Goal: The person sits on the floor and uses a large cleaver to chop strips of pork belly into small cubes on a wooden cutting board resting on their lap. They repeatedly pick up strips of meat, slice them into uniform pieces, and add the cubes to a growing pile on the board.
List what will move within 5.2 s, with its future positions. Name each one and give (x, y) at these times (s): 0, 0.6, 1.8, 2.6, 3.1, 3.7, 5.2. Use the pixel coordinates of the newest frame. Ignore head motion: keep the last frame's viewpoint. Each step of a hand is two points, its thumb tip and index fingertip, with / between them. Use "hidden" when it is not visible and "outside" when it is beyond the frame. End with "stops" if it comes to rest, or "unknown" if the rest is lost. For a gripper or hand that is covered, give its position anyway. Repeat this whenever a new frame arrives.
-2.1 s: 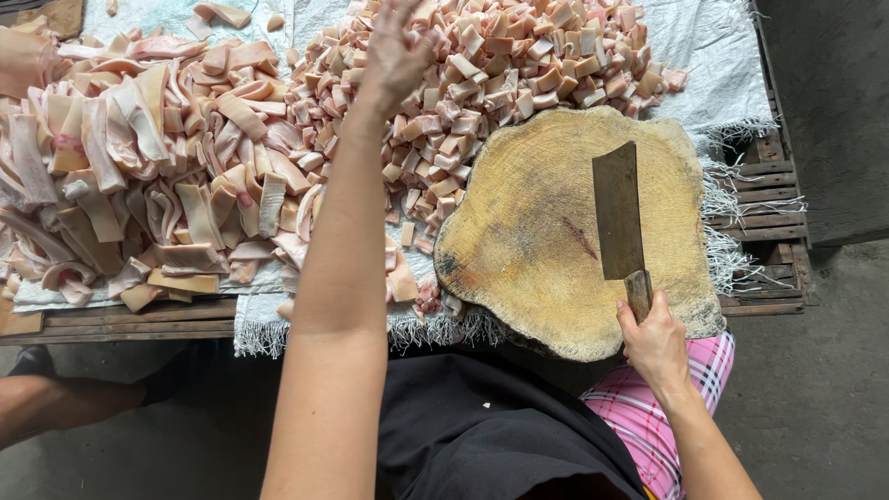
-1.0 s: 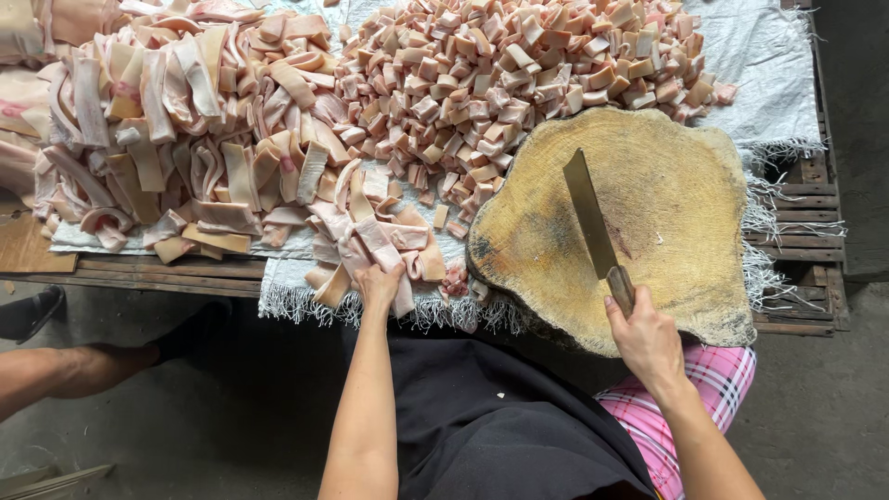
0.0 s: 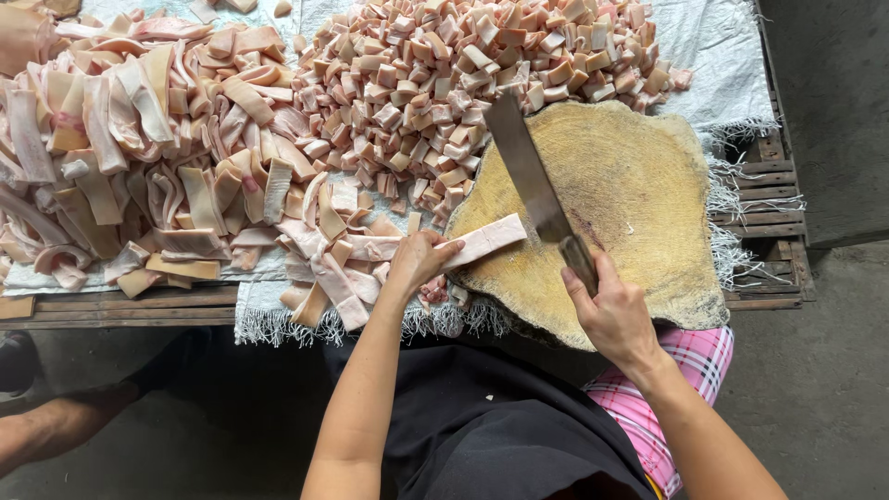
large cleaver: (533, 183) (528, 207) (511, 213) (535, 185) (530, 203) (514, 208) (544, 125)
left hand: (460, 244)/(445, 253) (456, 252)/(447, 252) (477, 247)/(469, 243) (488, 240)/(472, 240) (474, 241)/(461, 234) (477, 239)/(465, 236) (489, 237)/(484, 220)
right hand: (567, 276)/(582, 265) (557, 264)/(560, 277) (541, 281)/(560, 284) (564, 268)/(575, 273) (558, 269)/(565, 276) (545, 276)/(559, 278) (573, 259)/(586, 254)

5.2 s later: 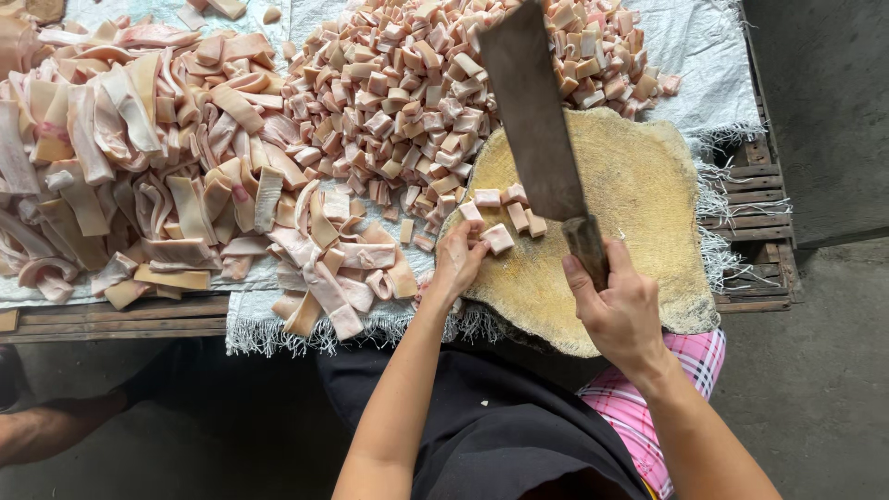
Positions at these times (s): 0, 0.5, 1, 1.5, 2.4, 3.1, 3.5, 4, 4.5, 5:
large cleaver: (540, 132) (499, 219) (486, 216) (559, 181) (598, 209) (576, 206) (577, 205) (537, 171) (572, 128) (540, 202)
wide pale pink pork strip: (365, 256) (365, 256) (365, 256) (362, 258) (496, 228) (496, 235) (494, 238) stops
small bunch of pork cubes: (510, 208) (510, 208) (510, 208) (517, 208) (584, 163) (602, 184) (592, 189) stops
left hand: (486, 242)/(481, 225) (491, 232)/(481, 223) (392, 237)/(382, 226) (380, 253)/(379, 240) (461, 229)/(456, 215) (453, 168)/(440, 155) (464, 258)/(445, 247) (460, 254)/(453, 247) (464, 251)/(458, 244) (468, 249)/(464, 244)
right hand: (571, 264)/(583, 259) (528, 283)/(550, 282) (528, 290)/(541, 284) (580, 262)/(598, 257) (606, 277)/(622, 284) (589, 278)/(613, 271) (595, 273)/(614, 276) (563, 270)/(574, 272) (595, 255)/(610, 260) (566, 275)/(576, 276)

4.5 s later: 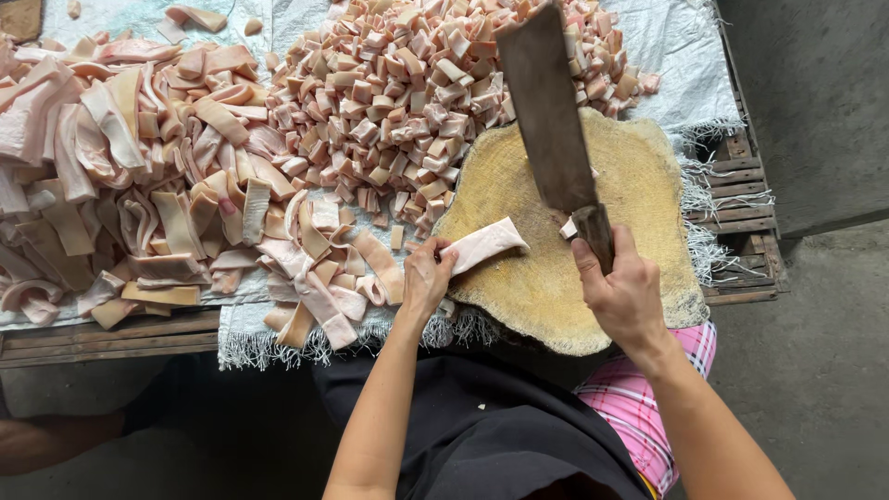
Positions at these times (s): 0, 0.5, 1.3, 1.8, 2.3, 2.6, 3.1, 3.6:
large cleaver: (550, 128) (524, 202) (486, 162) (533, 129) (510, 188) (557, 116) (587, 226) (543, 201)
wide pale pink pork strip: (482, 246) (482, 245) (462, 249) (478, 241) (481, 235) (480, 193) (476, 186) (478, 246)
left hand: (453, 253)/(446, 246) (456, 251)/(452, 246) (434, 255)/(430, 249) (453, 248)/(445, 240) (460, 248)/(461, 244) (458, 239)/(449, 219) (480, 202)/(471, 187) (463, 257)/(444, 246)
right hand: (578, 250)/(594, 255) (553, 272)/(563, 272) (525, 265)/(536, 259) (567, 260)/(585, 255) (544, 268)/(557, 261) (585, 265)/(596, 266) (598, 302)/(618, 302) (575, 289)/(588, 294)

